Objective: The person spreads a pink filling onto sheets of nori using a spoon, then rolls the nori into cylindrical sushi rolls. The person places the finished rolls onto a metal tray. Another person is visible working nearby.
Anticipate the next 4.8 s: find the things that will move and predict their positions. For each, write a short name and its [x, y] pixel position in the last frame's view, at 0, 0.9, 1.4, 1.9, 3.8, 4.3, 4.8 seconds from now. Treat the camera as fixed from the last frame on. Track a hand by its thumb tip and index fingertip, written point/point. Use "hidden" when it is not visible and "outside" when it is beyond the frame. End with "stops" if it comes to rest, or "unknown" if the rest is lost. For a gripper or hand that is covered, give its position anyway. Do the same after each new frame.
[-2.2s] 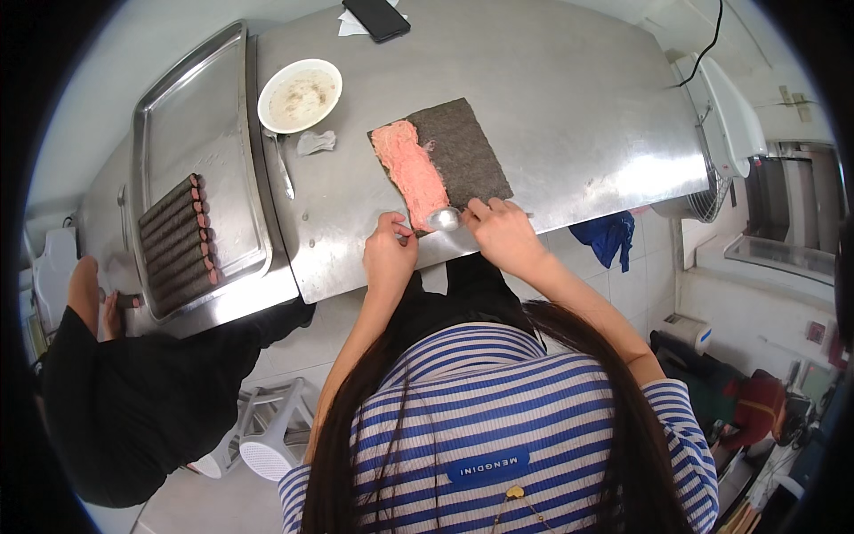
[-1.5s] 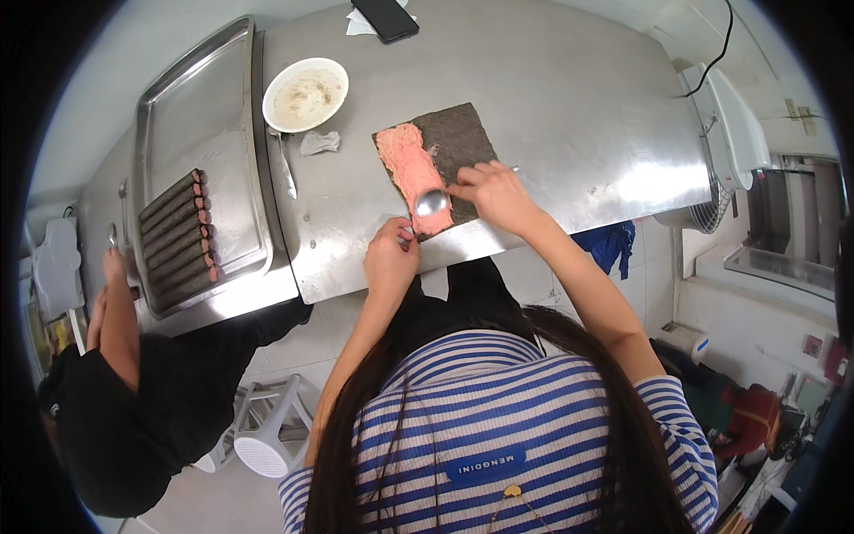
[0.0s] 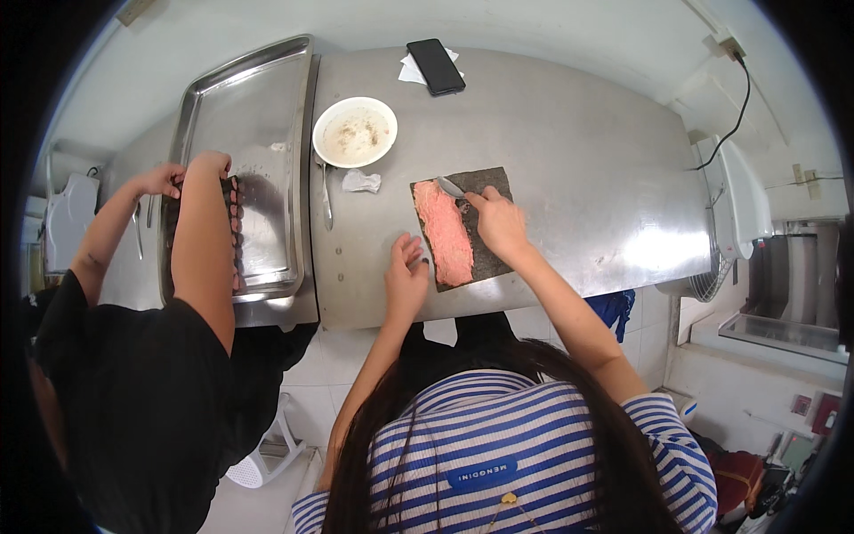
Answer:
metal spoon: [463, 195] [432, 214] [456, 201] [441, 226] [467, 186] [471, 170] [476, 261]
left hand: [421, 263]/[408, 235] [417, 229]/[414, 213] [409, 228]/[407, 210] [407, 220]/[408, 209] [409, 262]/[412, 248] [410, 262]/[416, 249] [414, 269]/[422, 256]
right hand: [483, 212]/[472, 197] [454, 221]/[441, 207] [465, 228]/[458, 210] [454, 236]/[446, 224] [487, 193]/[471, 186] [488, 181]/[471, 172] [500, 267]/[479, 259]

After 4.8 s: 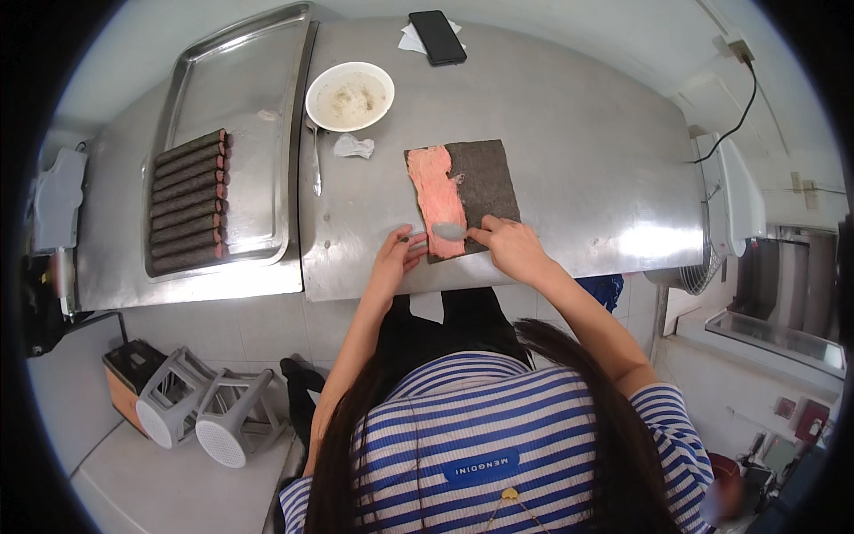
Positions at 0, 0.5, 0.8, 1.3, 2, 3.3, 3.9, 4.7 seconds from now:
metal spoon: [468, 234] [466, 248] [478, 238] [470, 255] [479, 248] [463, 190] [472, 246] [456, 257]
left hand: [404, 239]/[412, 227] [419, 261]/[417, 240] [418, 260]/[417, 244] [424, 255]/[417, 240] [423, 256]/[418, 244] [424, 259]/[419, 244] [423, 259]/[419, 244] [412, 260]/[416, 242]
right hand: [493, 241]/[472, 232] [490, 260]/[470, 247] [500, 256]/[484, 240] [485, 271]/[480, 259] [497, 257]/[485, 246] [489, 204]/[469, 200] [499, 237]/[476, 233] [481, 269]/[463, 254]

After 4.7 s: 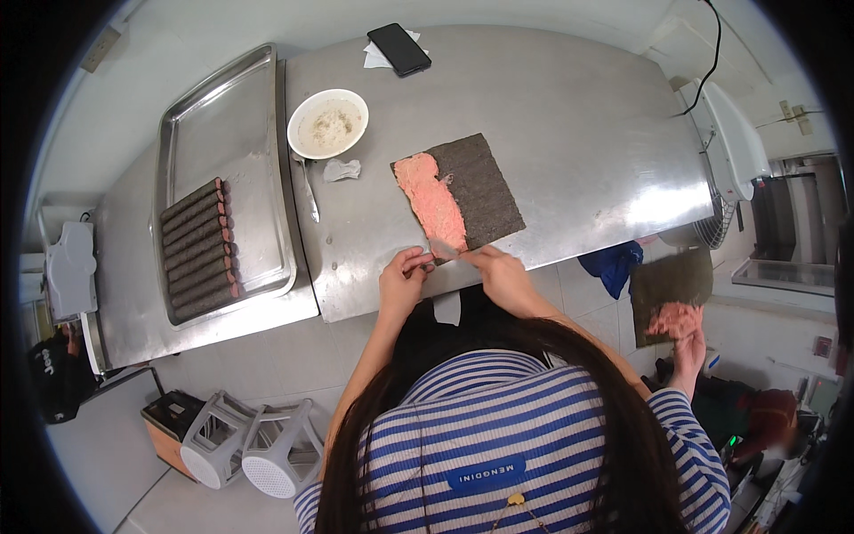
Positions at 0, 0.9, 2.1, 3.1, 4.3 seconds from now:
metal spoon: [460, 256] [469, 249] [454, 174] [468, 244] [453, 153]
right hand: [486, 264]/[467, 252] [489, 252]/[475, 248] [477, 181]/[459, 178] [493, 248]/[475, 241] [471, 161]/[455, 157]

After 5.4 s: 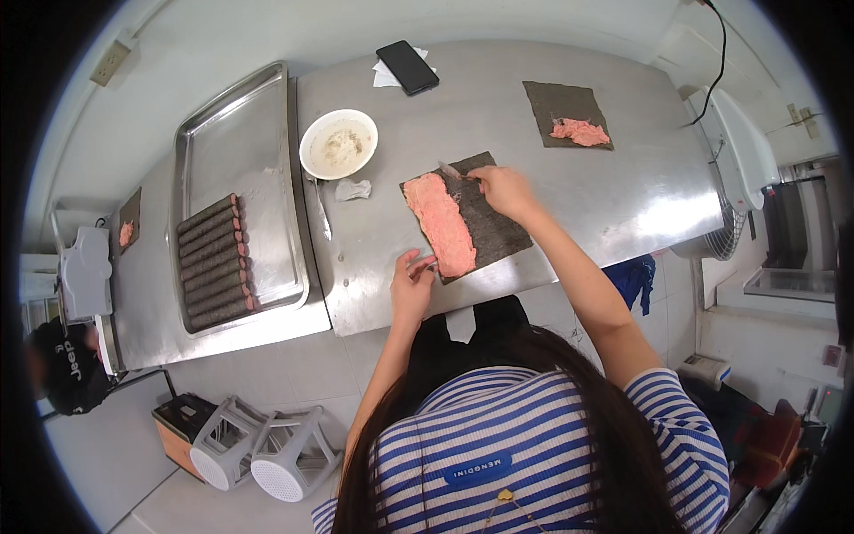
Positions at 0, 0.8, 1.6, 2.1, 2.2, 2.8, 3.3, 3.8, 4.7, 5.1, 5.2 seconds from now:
metal spoon: [466, 178] [503, 240] [481, 209] [482, 208] [482, 208] [491, 207] [490, 247] [475, 211] [505, 260] [474, 276] [472, 285]
left hand: [427, 270]/[417, 251] [421, 263]/[413, 245] [421, 253]/[417, 241] [422, 255]/[418, 241] [422, 255]/[418, 241] [434, 259]/[428, 242] [438, 273]/[435, 254] [437, 277]/[433, 254] [445, 277]/[438, 259] stops
right hand: [483, 184]/[470, 177] [518, 257]/[504, 243] [494, 220]/[480, 213] [493, 220]/[481, 212] [493, 220]/[481, 212] [500, 229]/[488, 213] [512, 262]/[501, 247] [503, 220]/[486, 210] [528, 278]/[515, 262] [488, 299]/[482, 279] [496, 301]/[487, 281]

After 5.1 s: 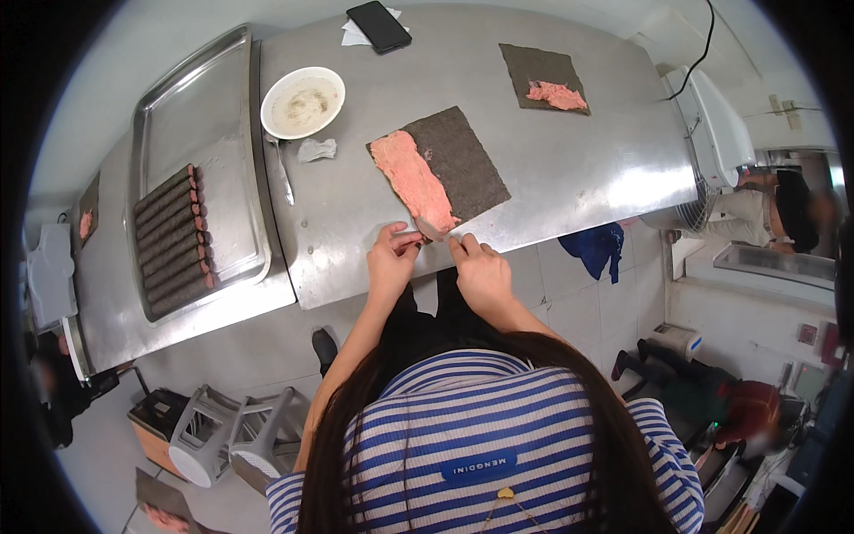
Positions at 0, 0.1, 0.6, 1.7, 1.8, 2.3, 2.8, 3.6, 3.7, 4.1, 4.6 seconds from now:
metal spoon: [447, 239] [445, 248] [475, 228] [478, 214] [456, 229] [466, 236] [487, 200] [437, 181] [423, 154] [420, 154] [429, 114]
right hand: [463, 263]/[455, 242] [471, 265]/[461, 243] [491, 253]/[479, 233] [496, 232]/[486, 214] [485, 247]/[476, 227] [487, 257]/[477, 240] [502, 219]/[494, 209] [459, 175]/[440, 175] [447, 150]/[429, 150] [440, 147]/[421, 148] [450, 116]/[432, 114]

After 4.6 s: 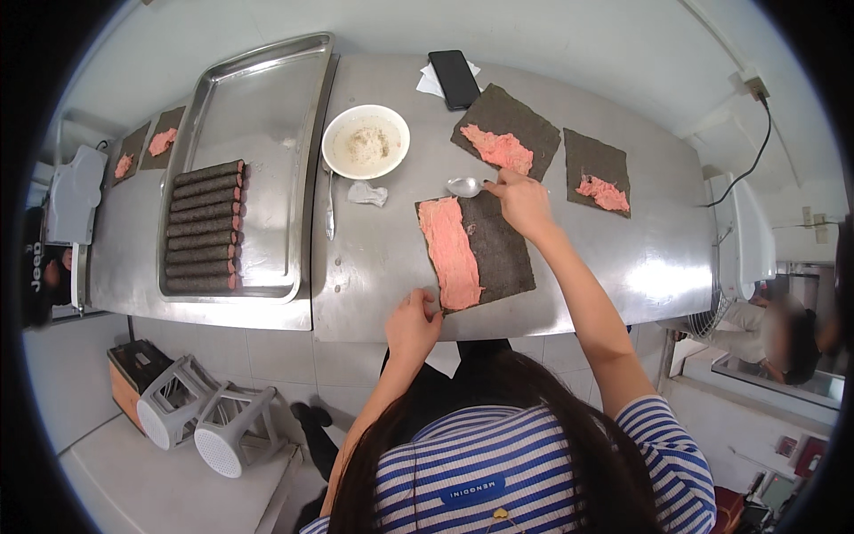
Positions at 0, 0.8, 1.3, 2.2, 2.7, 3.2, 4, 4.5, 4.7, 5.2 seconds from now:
metal spoon: [483, 187] [476, 223] [473, 186] [474, 242] [480, 289] [507, 296] [498, 293] [486, 284] [482, 258] [480, 254]
right hand: [502, 195]/[485, 188] [492, 225]/[482, 223] [490, 192]/[479, 188] [496, 250]/[480, 244] [498, 301]/[488, 289] [519, 309]/[512, 297] [511, 304]/[503, 294] [505, 286]/[491, 279] [503, 268]/[490, 262] [501, 254]/[487, 249]

